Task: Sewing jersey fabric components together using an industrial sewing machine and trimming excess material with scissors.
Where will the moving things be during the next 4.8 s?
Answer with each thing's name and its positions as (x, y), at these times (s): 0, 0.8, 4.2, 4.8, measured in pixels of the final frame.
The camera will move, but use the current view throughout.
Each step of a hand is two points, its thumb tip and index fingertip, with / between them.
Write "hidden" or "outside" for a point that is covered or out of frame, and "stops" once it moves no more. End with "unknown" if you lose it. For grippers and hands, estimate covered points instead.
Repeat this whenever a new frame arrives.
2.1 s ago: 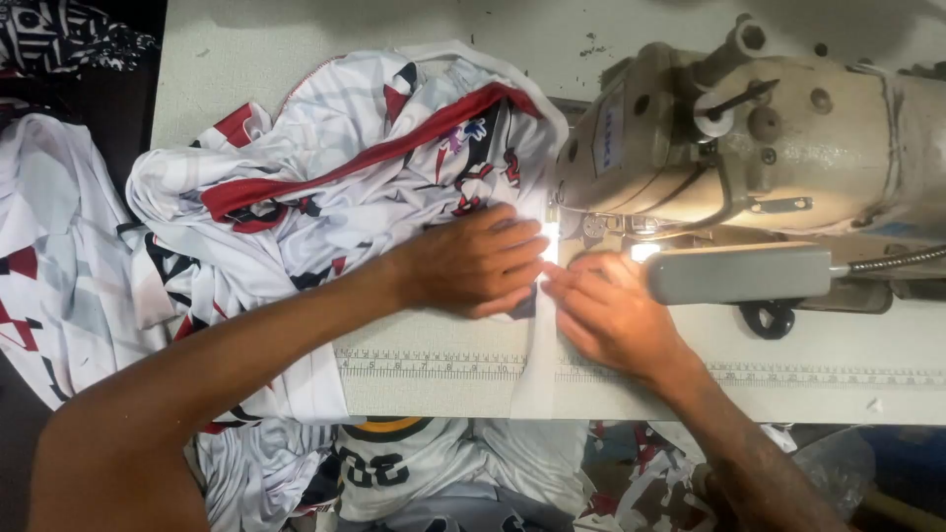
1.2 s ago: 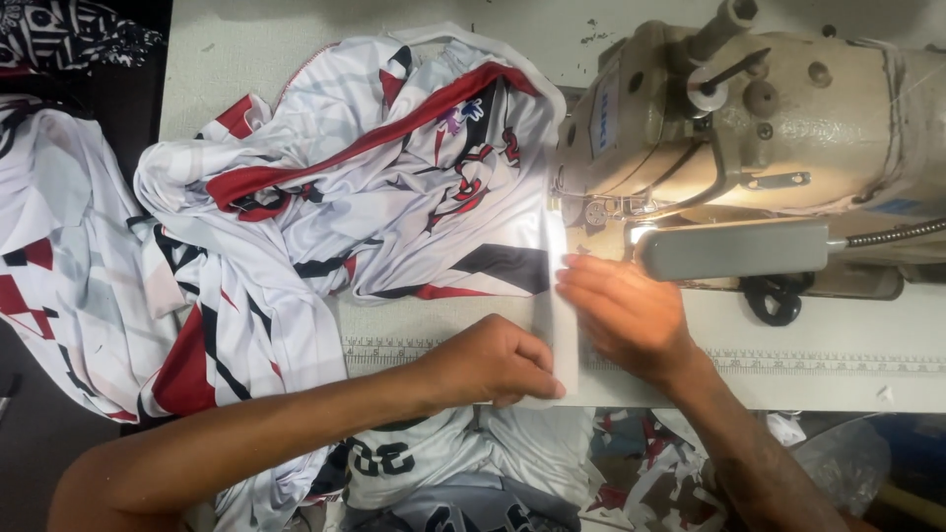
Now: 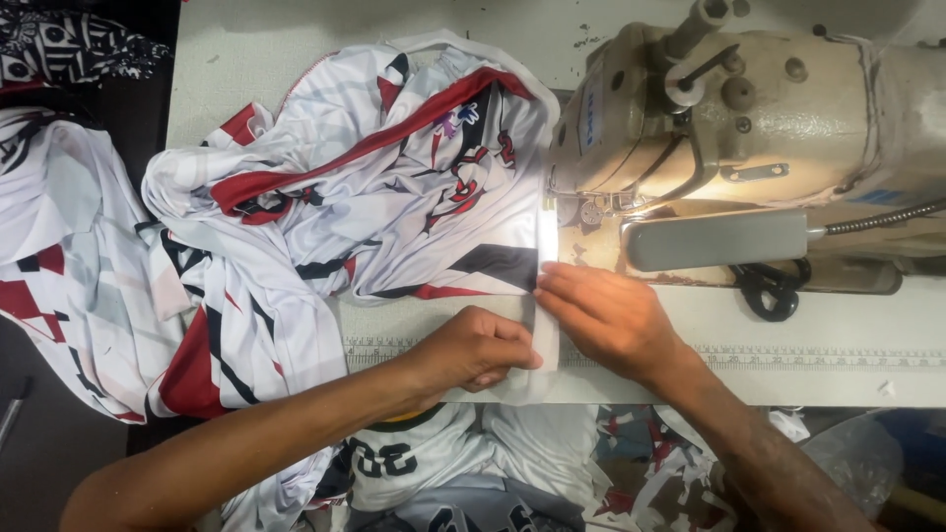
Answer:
white, red and black jersey: (355, 214) (361, 203) (248, 238) (228, 244)
large black-handled tailor's shears: (763, 270) (763, 270) (763, 270) (680, 355)
white fabric binding strip: (545, 347) (553, 352) (476, 311) (458, 373)
left hand: (531, 360)/(533, 375) (525, 275)/(530, 281) (451, 220)/(418, 160) (461, 336)/(419, 262)
right hand: (548, 300)/(536, 300) (557, 324)/(550, 317) (906, 326)/(921, 301) (749, 396)/(738, 381)

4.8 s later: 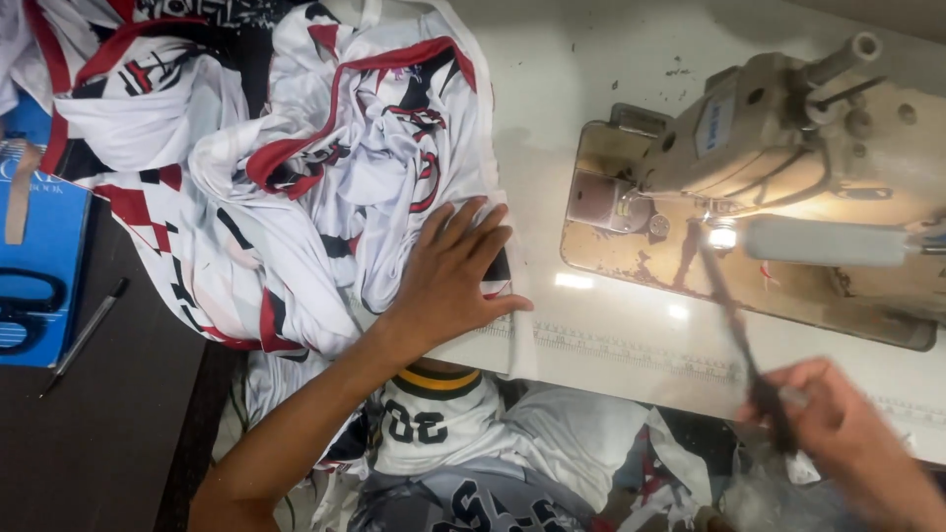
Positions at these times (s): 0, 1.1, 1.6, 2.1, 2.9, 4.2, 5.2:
white, red and black jersey: (340, 185) (345, 193) (363, 211) (370, 221) (397, 272) (387, 187) (396, 225)
large black-handled tailor's shears: (743, 347) (620, 380) (634, 390) (783, 400) (833, 337) (880, 322) (616, 423)
white fabric binding strip: (522, 340) (506, 354) (526, 360) (520, 380) (349, 510) hidden hidden
left hand: (529, 307)/(505, 232) (518, 356)/(515, 270) (532, 377)/(543, 290) (534, 373)/(535, 342) outside (572, 85)/(569, 70) (562, 376)/(573, 275)
right hand: (781, 412)/(772, 396) (674, 474)/(653, 409) (706, 443)/(651, 391) (812, 451)/(784, 382) (849, 333)/(820, 299) (811, 351)/(839, 306) (597, 531)/(608, 457)

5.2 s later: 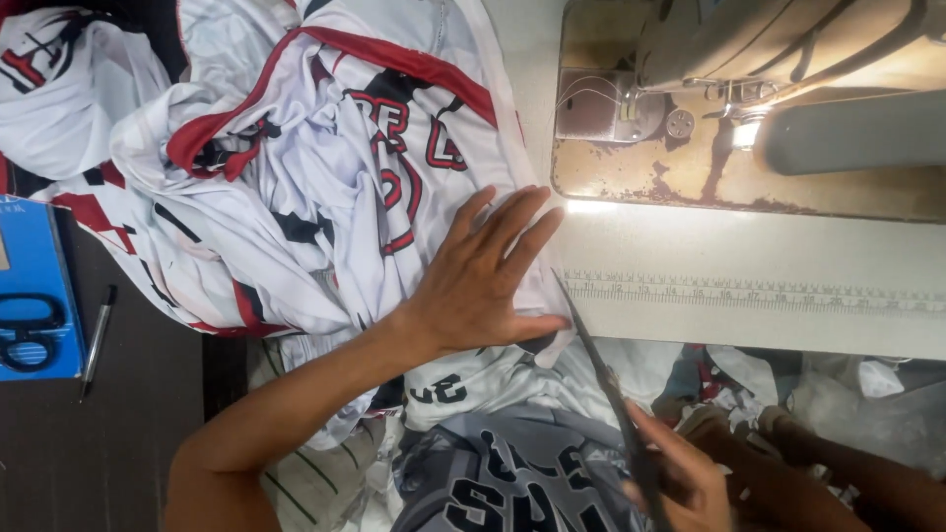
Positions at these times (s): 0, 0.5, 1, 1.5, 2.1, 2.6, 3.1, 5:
white, red and black jersey: (333, 192) (347, 168) (346, 166) (332, 198) (324, 189) (317, 172) (317, 170) (339, 202)
large black-handled tailor's shears: (613, 392) (589, 361) (640, 359) (646, 424) (566, 344) (547, 326) (551, 331) hidden
left hand: (565, 327)/(557, 215) (572, 334)/(557, 211) (559, 312)/(556, 218) (537, 286)/(521, 226) (527, 286)/(519, 180) (527, 280)/(496, 210) (530, 279)/(497, 209) (372, 159)/(371, 140)
right hand: (617, 482)/(631, 402) (570, 450)/(600, 378) (616, 445)/(656, 370) (682, 506)/(658, 436) (554, 440)/(587, 364) (522, 420)/(562, 357) (528, 426)/(567, 357) unknown

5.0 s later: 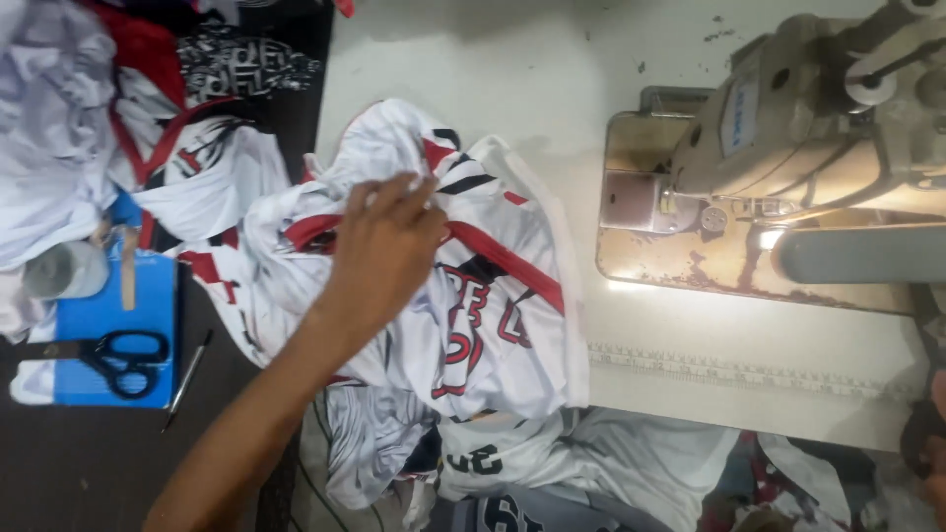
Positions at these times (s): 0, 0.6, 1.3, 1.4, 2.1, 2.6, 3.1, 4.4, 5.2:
white, red and black jersey: (414, 273) (387, 318) (430, 324) (422, 337) (378, 363) (467, 366) (460, 337) (457, 315) (445, 295)
large black-handled tailor's shears: hidden (945, 367) (945, 367) (945, 367) (945, 367) (945, 367) (945, 367) (746, 510) (664, 424)
left hand: (448, 241)/(449, 226) (420, 180)/(419, 177) (451, 260)/(463, 246) (451, 264)/(459, 259) (219, 344)/(253, 301) (485, 269)/(505, 255) (625, 360)/(610, 330) (634, 383)/(598, 282) (633, 387)/(585, 269)

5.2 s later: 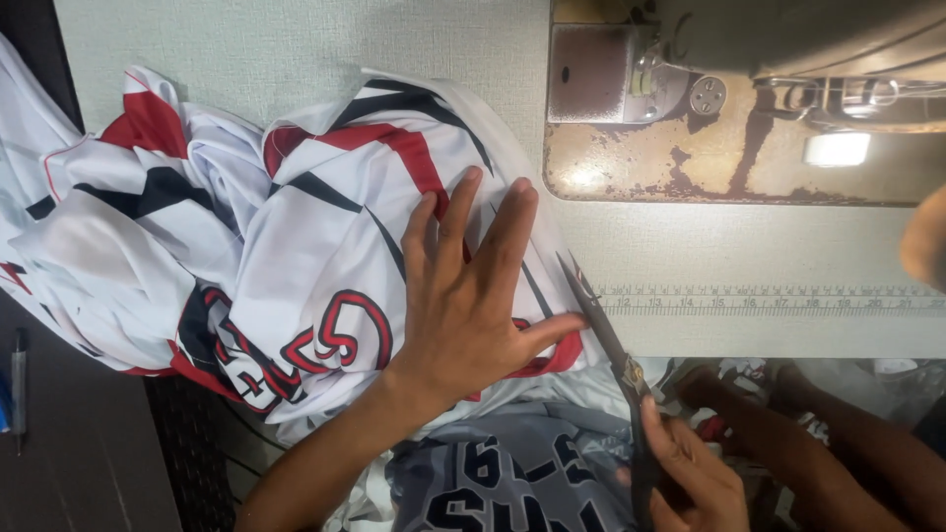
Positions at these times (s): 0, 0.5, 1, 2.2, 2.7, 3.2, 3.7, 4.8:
white, red and black jersey: (333, 251) (330, 249) (322, 326) (358, 441) (361, 471) (375, 413) (402, 358) (354, 324)
large black-handled tailor's shears: (634, 381) (642, 383) outside outside stops
left hand: (596, 328)/(528, 195) (598, 325)/(528, 193) (454, 189)/(460, 134) (344, 366)/(400, 389) (366, 509)/(467, 413) (419, 373)/(425, 311) (643, 264)/(594, 230) (630, 288)/(653, 278)
right hand: (624, 466)/(648, 400) (630, 484)/(657, 400) outside (664, 408)/(634, 379) (665, 412)/(651, 419) (634, 415)/(643, 350) (593, 411)/(580, 418) (862, 164)/(853, 117)

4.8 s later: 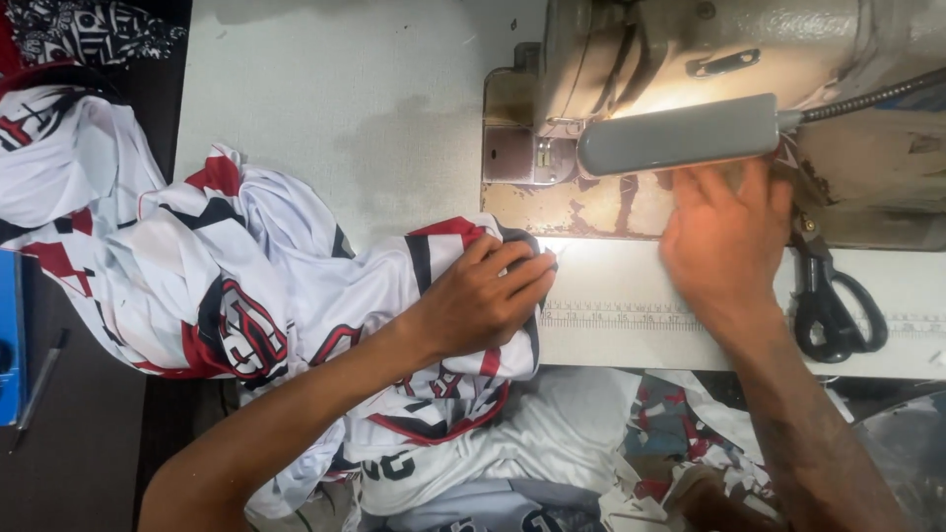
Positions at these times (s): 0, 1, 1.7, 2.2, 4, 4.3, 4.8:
white, red and black jersey: (325, 303) (329, 279) (348, 274) (352, 272) (348, 268) (356, 283) (328, 317)
left hand: (539, 292)/(552, 280) (519, 244)/(537, 232) (524, 205)/(538, 182) (529, 197)/(541, 173) (547, 300)/(517, 308) (488, 386)/(492, 388) (370, 387)/(365, 394)
right hand: (689, 206)/(674, 175) (596, 236)/(544, 222) (599, 217)/(547, 183) (605, 207)/(556, 176) (862, 303)/(868, 303) (634, 268)/(630, 254) (540, 216)/(527, 197)

